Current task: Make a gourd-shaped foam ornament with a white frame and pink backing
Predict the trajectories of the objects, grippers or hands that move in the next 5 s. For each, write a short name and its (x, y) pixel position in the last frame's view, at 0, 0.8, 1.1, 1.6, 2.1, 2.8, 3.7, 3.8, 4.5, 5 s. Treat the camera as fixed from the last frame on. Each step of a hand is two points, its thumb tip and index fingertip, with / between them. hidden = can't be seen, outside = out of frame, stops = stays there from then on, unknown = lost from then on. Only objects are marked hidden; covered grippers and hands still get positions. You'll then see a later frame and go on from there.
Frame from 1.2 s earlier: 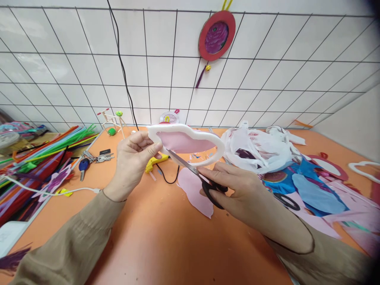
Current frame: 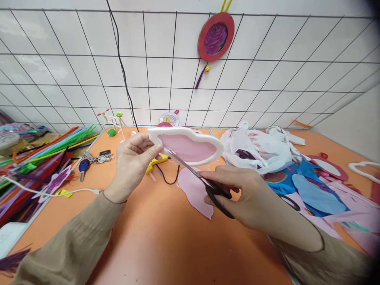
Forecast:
gourd-shaped white foam frame with pink backing: (186, 146) (187, 144) (187, 145) (187, 146) (187, 147) (186, 146) (186, 145) (186, 145) (184, 146) (189, 164)
small black-handled scissors: (202, 179) (200, 178) (199, 178) (200, 178) (199, 178) (196, 177) (195, 175) (195, 175) (174, 234) (177, 241)
left hand: (166, 145)/(162, 144) (165, 145)/(162, 143) (165, 145)/(163, 143) (166, 145)/(163, 143) (167, 145)/(163, 143) (166, 144)/(161, 142) (164, 144)/(161, 140) (165, 144)/(161, 140) (165, 146)/(161, 142) (177, 158)/(176, 156)
right hand: (210, 191)/(212, 199) (209, 187)/(208, 198) (209, 188)/(208, 197) (210, 189)/(209, 198) (207, 190)/(208, 195) (204, 187)/(205, 198) (203, 186)/(197, 193) (204, 187)/(198, 193) (185, 240)/(183, 237) (199, 188)/(192, 187)

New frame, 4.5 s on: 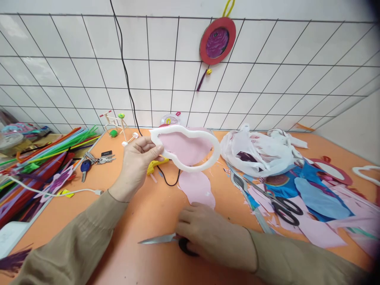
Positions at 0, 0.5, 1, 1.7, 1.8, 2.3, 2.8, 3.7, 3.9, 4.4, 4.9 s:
gourd-shaped white foam frame with pink backing: (186, 147) (190, 166) (195, 182) (195, 184) (196, 184) (198, 183) (191, 179) (193, 128) (197, 129) (201, 135) (197, 136)
small black-handled scissors: (175, 237) (177, 244) stops
left hand: (167, 147)/(163, 143) (178, 160)/(177, 157) (184, 172)/(184, 177) (182, 174)/(181, 181) (182, 174)/(182, 181) (185, 174)/(185, 174) (188, 174)/(190, 171) (164, 139)/(162, 139) (166, 142)/(163, 142) (172, 148)/(170, 148) (176, 154)/(176, 155)
right hand: (186, 242)/(184, 239) (201, 190)/(194, 189) (192, 165)/(184, 153) (189, 164)/(185, 166) (189, 163)/(185, 165) (194, 162)/(192, 167) (189, 170)/(188, 178) (184, 184)/(178, 181) (184, 173)/(179, 155) (195, 158)/(193, 161) (198, 153)/(196, 159)

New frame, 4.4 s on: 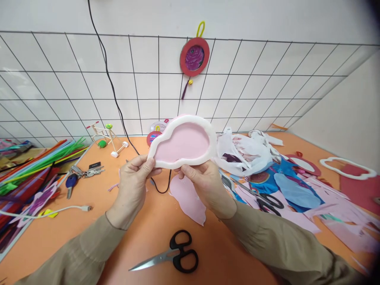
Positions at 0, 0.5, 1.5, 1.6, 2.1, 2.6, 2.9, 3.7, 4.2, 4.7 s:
gourd-shaped white foam frame with pink backing: (184, 142) (182, 143) (174, 160) (174, 160) (176, 163) (178, 166) (180, 168) (188, 164) (180, 158) (162, 144)
left hand: (158, 157)/(157, 157) (163, 162)/(163, 163) (162, 159)/(163, 170) (163, 160)/(164, 168) (167, 166)/(170, 168) (173, 171)/(174, 177) (176, 173)/(175, 178) (184, 172)/(182, 177) (175, 166)/(175, 170) (161, 156)/(161, 158)
right hand: (180, 165)/(179, 168) (183, 159)/(183, 166) (183, 172)/(188, 175) (183, 172)/(188, 175) (184, 173)/(191, 178) (188, 175)/(193, 177) (190, 177)/(197, 178) (199, 174)/(203, 174) (198, 161)/(196, 160) (182, 257)/(182, 256)

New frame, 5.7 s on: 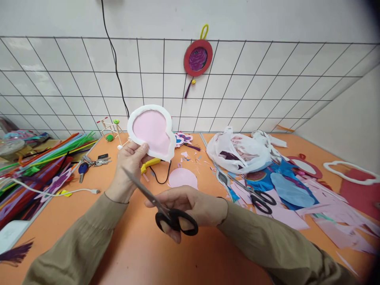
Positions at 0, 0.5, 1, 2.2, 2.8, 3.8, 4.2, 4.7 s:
gourd-shaped white foam frame with pink backing: (151, 131) (157, 133) (157, 131) (155, 131) (156, 133) (156, 133) (156, 134) (159, 135)
small black-handled scissors: (161, 207) (181, 171) (181, 174) (178, 175) (177, 176) (177, 177) (175, 178) (173, 180)
left hand: (153, 142)/(153, 141) (157, 145)/(158, 148) (157, 145)/(158, 146) (155, 144)/(157, 143) (155, 145)/(157, 143) (155, 144)/(157, 142) (156, 144)/(157, 146) (157, 148)/(158, 149)
right hand: (180, 226)/(142, 207) (195, 178)/(170, 177) (185, 187)/(175, 188) (177, 193)/(177, 190) (181, 192)/(175, 190) (173, 191)/(174, 191) (174, 194)/(172, 191) (172, 195)/(172, 192)

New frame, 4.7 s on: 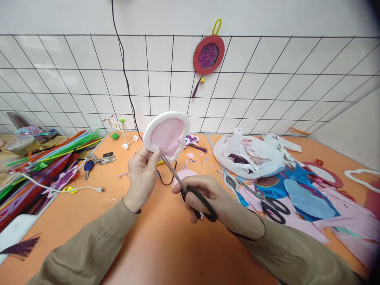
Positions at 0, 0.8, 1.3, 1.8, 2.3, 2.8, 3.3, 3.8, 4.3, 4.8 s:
gourd-shaped white foam frame with pink backing: (167, 135) (168, 137) (168, 138) (163, 133) (161, 133) (165, 141) (134, 118) (157, 134) (159, 138) (160, 140)
small black-handled scissors: (180, 183) (180, 185) (179, 184) (179, 181) (185, 180) (202, 155) (167, 221) (195, 193) (195, 181) (195, 179)
left hand: (164, 148)/(165, 149) (163, 152)/(165, 149) (162, 151)/(165, 148) (164, 146)/(163, 148) (162, 144)/(163, 145) (163, 148)/(164, 150) (133, 129)/(134, 130) (151, 141)/(155, 142) (156, 144)/(157, 148) (157, 145)/(156, 150)
right hand: (180, 199)/(179, 197) (177, 201)/(178, 198) (173, 202)/(178, 197) (178, 198)/(177, 195) (183, 190)/(180, 193) (194, 167)/(190, 156) (176, 230)/(175, 223) (195, 208)/(186, 198) (194, 195)/(185, 186) (195, 193)/(186, 186)

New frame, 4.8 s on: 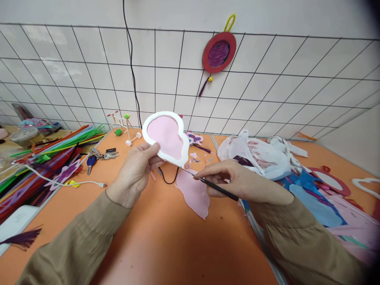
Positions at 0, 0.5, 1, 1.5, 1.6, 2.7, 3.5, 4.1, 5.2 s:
gourd-shaped white foam frame with pink backing: (166, 138) (168, 140) (168, 141) (169, 140) (169, 140) (170, 141) (180, 141) (208, 160) (213, 165)
small black-handled scissors: (201, 179) (201, 179) (201, 180) (202, 180) (202, 180) (203, 181) hidden (181, 233) (179, 243)
left hand: (163, 142)/(161, 148) (164, 144)/(163, 147) (164, 145)/(163, 148) (163, 146)/(165, 148) (163, 146)/(165, 148) (167, 145)/(166, 149) (178, 148)/(176, 153) (201, 169)/(199, 172) (203, 173)/(200, 179)
right hand: (201, 193)/(191, 185) (201, 192)/(192, 187) (201, 193)/(189, 185) (202, 193)/(192, 187) (202, 193)/(194, 190) (203, 197)/(198, 194) (255, 162)/(224, 153) (179, 240)/(175, 224) (285, 143)/(238, 138)

